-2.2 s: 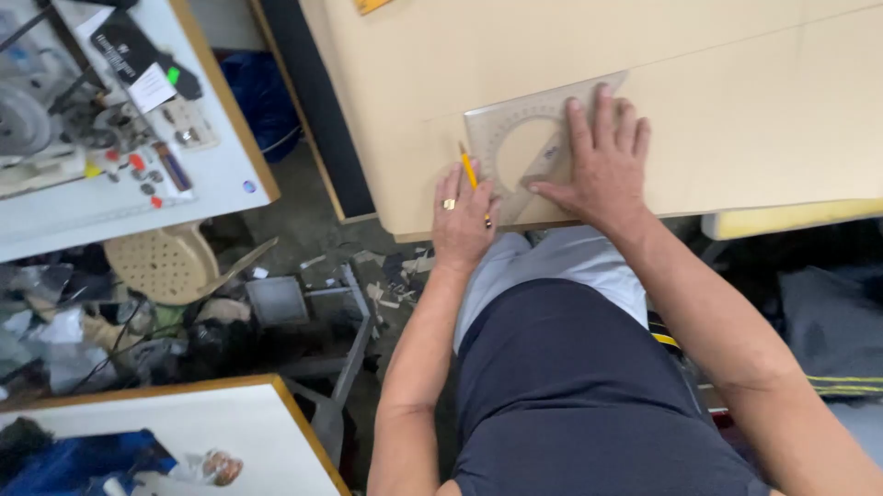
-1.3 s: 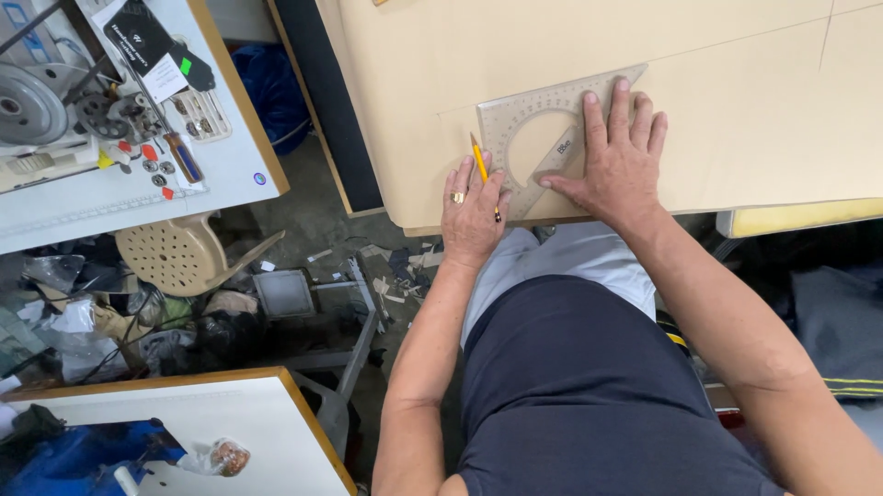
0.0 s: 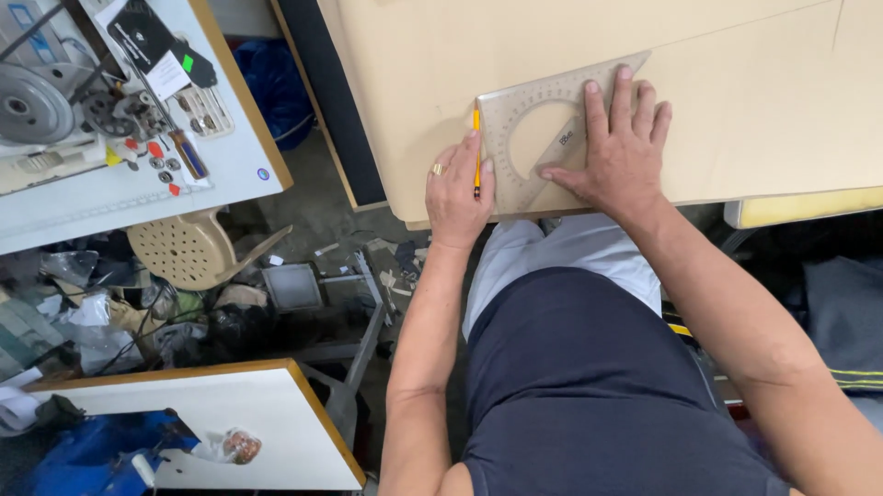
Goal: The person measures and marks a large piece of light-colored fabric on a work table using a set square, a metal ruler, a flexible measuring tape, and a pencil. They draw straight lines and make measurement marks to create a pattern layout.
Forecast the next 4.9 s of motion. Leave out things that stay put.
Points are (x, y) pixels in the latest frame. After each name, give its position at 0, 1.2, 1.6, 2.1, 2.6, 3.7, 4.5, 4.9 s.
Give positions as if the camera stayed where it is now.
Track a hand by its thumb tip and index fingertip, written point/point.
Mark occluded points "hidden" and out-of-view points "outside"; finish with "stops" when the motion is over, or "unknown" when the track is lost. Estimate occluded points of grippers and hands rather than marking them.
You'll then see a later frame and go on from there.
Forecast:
clear plastic set square: (541, 121) (504, 128) (502, 130) (499, 130) (503, 130) (499, 129) (564, 85) (528, 88)
yellow pencil: (477, 146) (453, 173) (451, 173) (450, 172) (451, 172) (468, 268) (455, 232) (411, 192)
left hand: (485, 161)/(476, 132) (477, 201)/(463, 173) (475, 199)/(463, 173) (475, 199)/(461, 171) (477, 199)/(462, 171) (466, 289)/(469, 277) (461, 226)/(457, 210) (419, 207)/(424, 184)
right hand: (542, 174)/(593, 82) (507, 180)/(549, 92) (507, 181)/(549, 93) (504, 181)/(548, 93) (506, 180)/(552, 93) (509, 183)/(546, 97) (561, 201)/(573, 173) (512, 161)/(520, 50)

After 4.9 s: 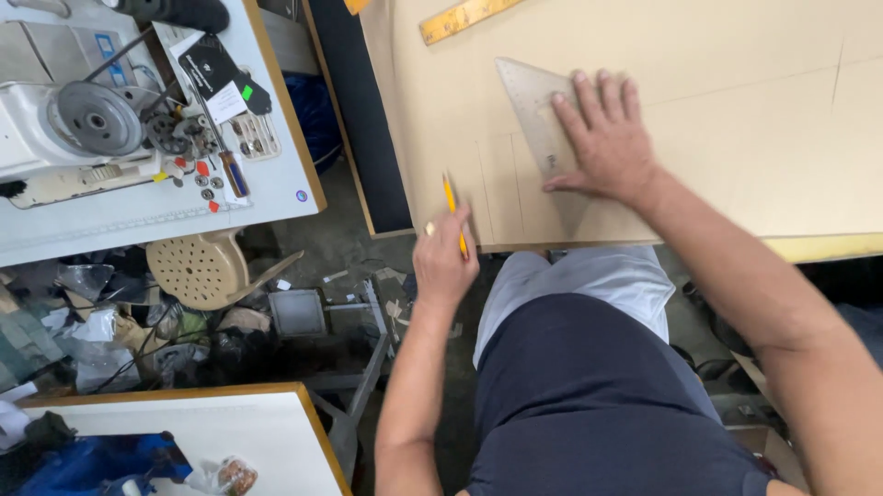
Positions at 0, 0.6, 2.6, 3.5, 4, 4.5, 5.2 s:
clear plastic set square: (563, 127) (520, 119) (506, 140) (507, 118) (513, 119) (512, 124) (510, 137)
yellow pencil: (454, 214) (426, 54) (481, 262) (459, 53) (483, 238) (464, 230) (484, 262)
left hand: (459, 228)/(467, 207) (440, 68)/(441, 49) (490, 274)/(481, 252) (465, 91)/(457, 60) (477, 263)/(481, 248) (441, 249)/(456, 234) (484, 273)/(481, 253)
right hand: (545, 191)/(557, 94) (505, 189)/(497, 93) (493, 183)/(487, 87) (492, 181)/(481, 86) (494, 183)/(485, 87) (496, 183)/(487, 87) (503, 187)/(493, 89)

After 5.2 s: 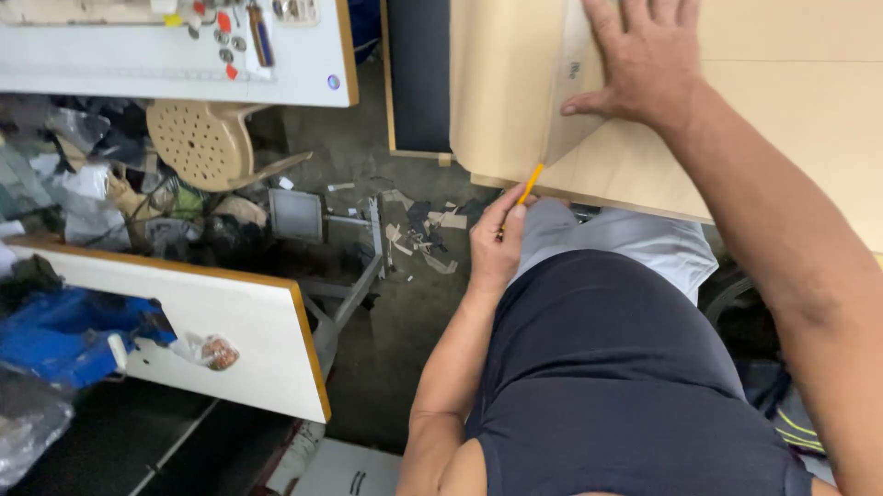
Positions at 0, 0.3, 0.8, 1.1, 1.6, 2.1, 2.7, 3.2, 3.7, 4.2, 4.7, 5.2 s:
clear plastic set square: (590, 58) (660, 48) (653, 48) (656, 36) (653, 43) (659, 40) (649, 22) (641, 33) (641, 34) (647, 20) (639, 29) (646, 16)
yellow pencil: (523, 197) (528, 186) (530, 181) (542, 161) (530, 172) (536, 154) (556, 149) (569, 163) (569, 165) (572, 161) (569, 160) outside
left hand: (521, 209)/(522, 186) (524, 219)/(530, 196) (531, 205)/(525, 177) (531, 187)/(534, 161) (499, 177)/(520, 171) (509, 175)/(522, 158) (550, 194)/(556, 167) (562, 202)/(563, 175) (560, 204)/(564, 177) (564, 201)/(566, 173) (564, 199)/(566, 171) (587, 48)/(587, 5)
right hand: (565, 117)/outside (627, 108)/outside (605, 112)/outside (609, 111)/outside (611, 111)/outside (612, 112)/outside (603, 95)/outside (598, 96)/outside (600, 96)/outside (596, 92)/outside stops

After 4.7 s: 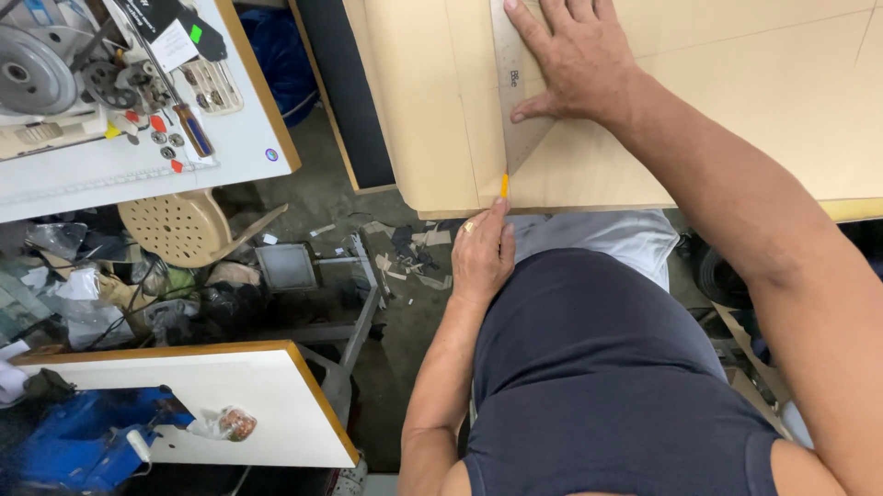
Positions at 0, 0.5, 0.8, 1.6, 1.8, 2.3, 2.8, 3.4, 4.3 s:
clear plastic set square: (533, 61) (535, 49) (537, 47) (497, 47) (491, 45) (493, 43) (497, 47) (870, 36) outside
yellow pencil: (504, 189) (483, 37) outside (453, 186) (443, 164) (434, 45) (449, 87) (683, 179) outside
left hand: (509, 225)/(503, 201) (490, 88)/(478, 52) (490, 28)/outside (459, 211)/(446, 182) (451, 192)/(437, 162) (442, 91)/(431, 53) (453, 127)/(446, 114) (681, 204)/(687, 172) outside/(871, 148)
right hand: (513, 124)/outside (512, 120)/(504, 1) (513, 122)/(505, 1) (474, 124)/(462, 2) (470, 121)/outside (469, 119)/outside (473, 117)/(465, 3) (770, 111)/(836, 2) outside

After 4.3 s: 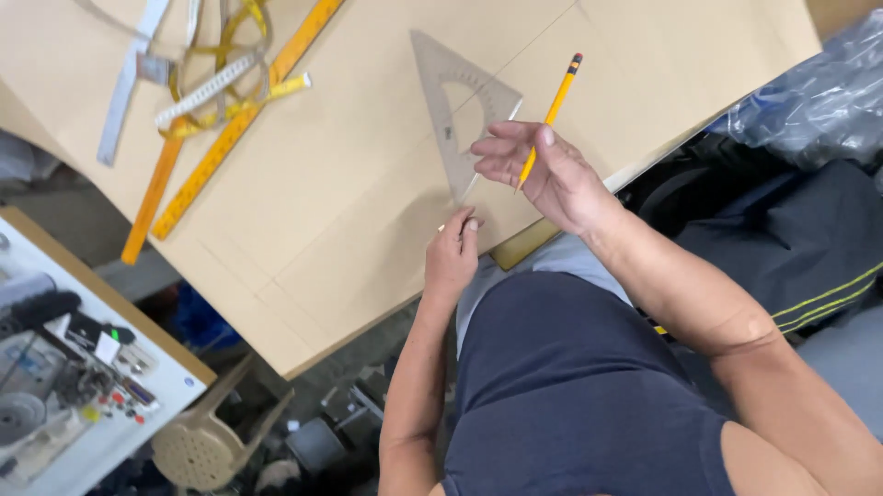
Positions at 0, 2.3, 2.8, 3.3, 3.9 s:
clear plastic set square: (465, 110) (465, 110) outside outside outside
yellow pencil: (549, 121) (581, 124) (678, 50) outside outside
left hand: (473, 221)/(474, 208) (589, 132)/(579, 136) (665, 65)/(671, 32) outside outside

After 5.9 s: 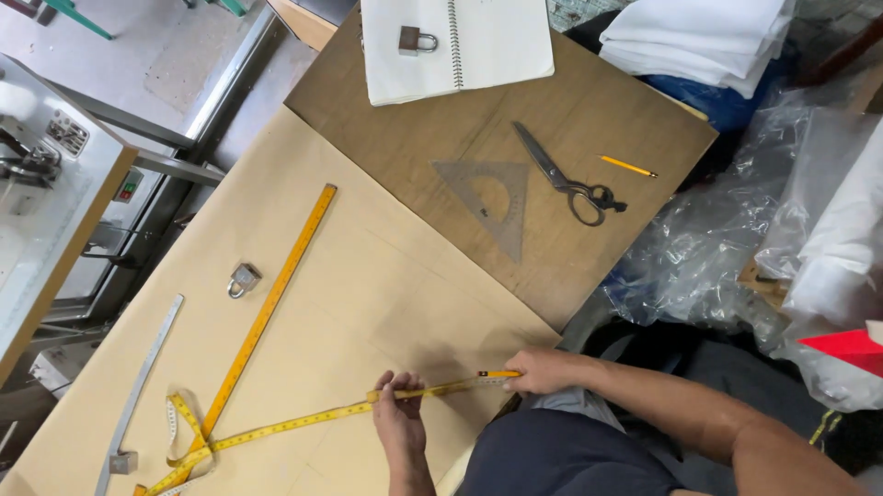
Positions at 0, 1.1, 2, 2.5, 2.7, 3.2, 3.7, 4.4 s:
yellow pencil: (502, 373) outside outside outside outside outside outside outside
yellow and white measuring tape: (297, 423) (325, 448) (328, 447) outside outside outside stops
left hand: (390, 383)/(389, 377) outside outside outside outside outside outside outside
right hand: (503, 388)/(521, 390) outside outside outside outside outside outside outside

